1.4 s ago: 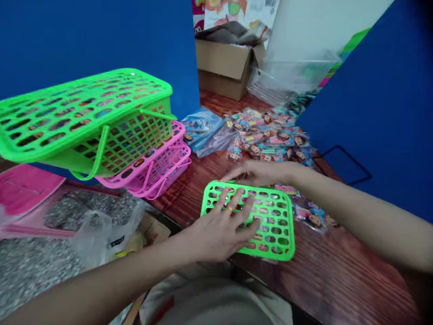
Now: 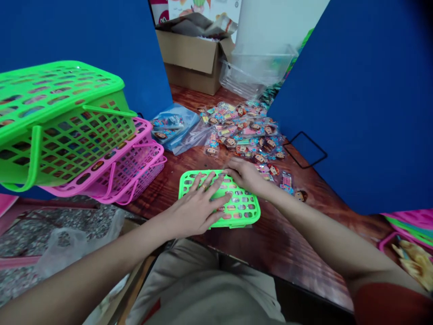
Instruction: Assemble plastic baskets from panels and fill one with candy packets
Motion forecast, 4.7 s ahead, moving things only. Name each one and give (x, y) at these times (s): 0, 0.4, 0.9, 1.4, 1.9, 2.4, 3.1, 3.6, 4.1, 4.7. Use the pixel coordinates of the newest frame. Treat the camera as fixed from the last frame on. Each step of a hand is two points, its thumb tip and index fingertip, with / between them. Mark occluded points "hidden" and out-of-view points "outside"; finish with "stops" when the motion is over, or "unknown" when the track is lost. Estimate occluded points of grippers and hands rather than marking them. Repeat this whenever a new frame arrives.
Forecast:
left hand: (224, 217)/(231, 198) (225, 213)/(233, 196) (227, 215)/(232, 196) (222, 233)/(231, 200) (210, 231)/(219, 208) (216, 234)/(218, 208) (215, 227)/(221, 210) (225, 226)/(220, 208) (224, 222)/(225, 207) (223, 229)/(226, 213)
right hand: (224, 170)/(222, 173) (224, 169)/(223, 169) (232, 183)/(231, 176) (241, 210)/(230, 191) (242, 227)/(231, 207) (250, 235)/(236, 210) (250, 222)/(236, 207) (257, 221)/(243, 215) (246, 226)/(239, 219) (252, 229)/(238, 221)

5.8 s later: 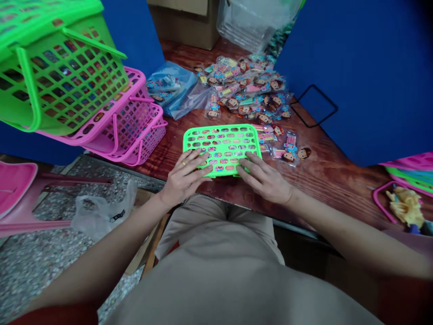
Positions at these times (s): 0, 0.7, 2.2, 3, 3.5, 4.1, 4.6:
small green plastic basket with lid: (222, 151) (220, 151) (216, 153) (223, 161) (229, 178) (224, 171) (220, 153)
left hand: (209, 180)/(213, 171) (207, 178)/(211, 171) (222, 143)/(219, 131) (210, 133)/(207, 137) (216, 168)/(210, 165) (213, 145)/(208, 146) (211, 126)/(206, 125)
right hand: (248, 179)/(235, 173) (243, 181)/(233, 176) (220, 150)/(217, 133) (238, 132)/(233, 134) (252, 165)/(253, 163) (259, 141)/(250, 146) (241, 120)/(245, 133)

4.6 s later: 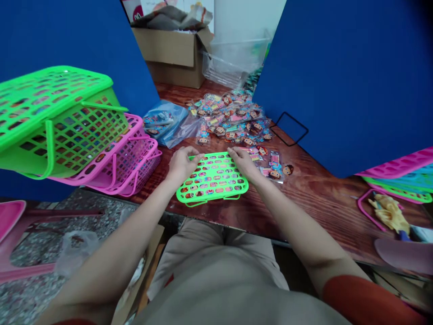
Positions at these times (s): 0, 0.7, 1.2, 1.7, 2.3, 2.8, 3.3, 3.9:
small green plastic basket with lid: (212, 178) (213, 175) (215, 173) (215, 172) (213, 175) (214, 176) (215, 189) (217, 189)
left hand: (202, 154)/(198, 154) (223, 188)/(226, 170) (223, 190)/(227, 169) (224, 189)/(227, 169) (225, 191)/(227, 170) (226, 191)/(227, 170) (212, 193)/(220, 176) (210, 193)/(216, 178)
right hand: (228, 148)/(233, 158) (236, 145)/(229, 153) (239, 155)/(239, 160) (234, 151)/(235, 156) (222, 153)/(226, 153) (212, 155)/(220, 155) (226, 167)/(232, 172) (215, 162)/(217, 164)

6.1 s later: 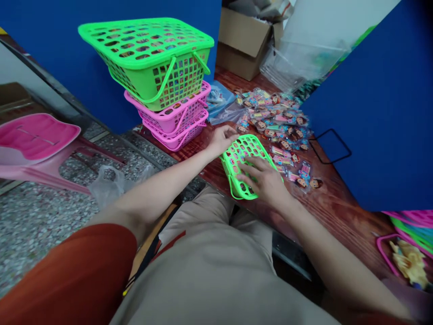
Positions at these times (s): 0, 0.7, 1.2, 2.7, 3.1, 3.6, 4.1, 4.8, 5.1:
small green plastic basket with lid: (249, 166) (250, 166) (249, 166) (250, 164) (252, 165) (257, 164) stops
left hand: (239, 136)/(237, 135) (228, 169)/(231, 161) (227, 171)/(230, 161) (242, 166)/(239, 158) (266, 152)/(263, 139) (269, 151)/(270, 148) (268, 153)/(269, 152) (274, 151)/(271, 150) (275, 151)/(268, 148)
right hand: (239, 179)/(237, 165) (238, 196)/(234, 174) (239, 194)/(234, 177) (271, 165)/(274, 173) (274, 165)/(276, 167) (292, 167)/(276, 176) (289, 166)/(276, 177) (282, 167)/(277, 165) (286, 164)/(276, 164)

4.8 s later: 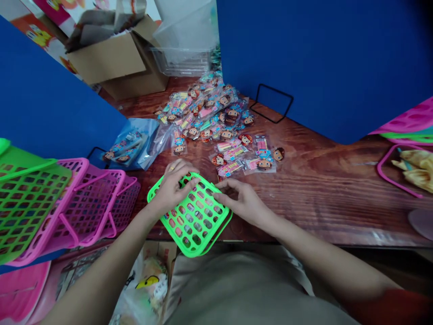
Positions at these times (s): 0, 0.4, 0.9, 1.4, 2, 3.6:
small green plastic basket with lid: (190, 212) (191, 211) (193, 208) (196, 195) (196, 197) (195, 200)
right hand: (215, 196)/(215, 191) (215, 194)/(213, 190) (217, 187)/(214, 177) (221, 171)/(216, 172) (219, 228)/(205, 216) (205, 235)/(182, 228)

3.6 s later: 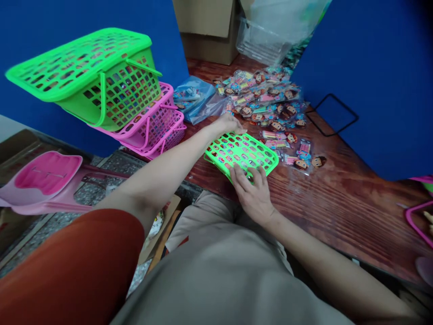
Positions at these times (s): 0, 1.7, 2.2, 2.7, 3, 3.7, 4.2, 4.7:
left hand: (253, 131)/(243, 130) (238, 134)/(228, 135) (229, 131)/(222, 136) (226, 132)/(219, 138) (223, 132)/(218, 140) (219, 138)/(218, 143) (221, 136)/(222, 137) (239, 130)/(232, 136)
right hand: (239, 185)/(227, 168) (233, 181)/(233, 177) (236, 186)/(231, 174) (229, 182)/(232, 178) (231, 182)/(232, 177) (257, 148)/(260, 143) (264, 130)/(264, 138) (264, 132)/(264, 137)

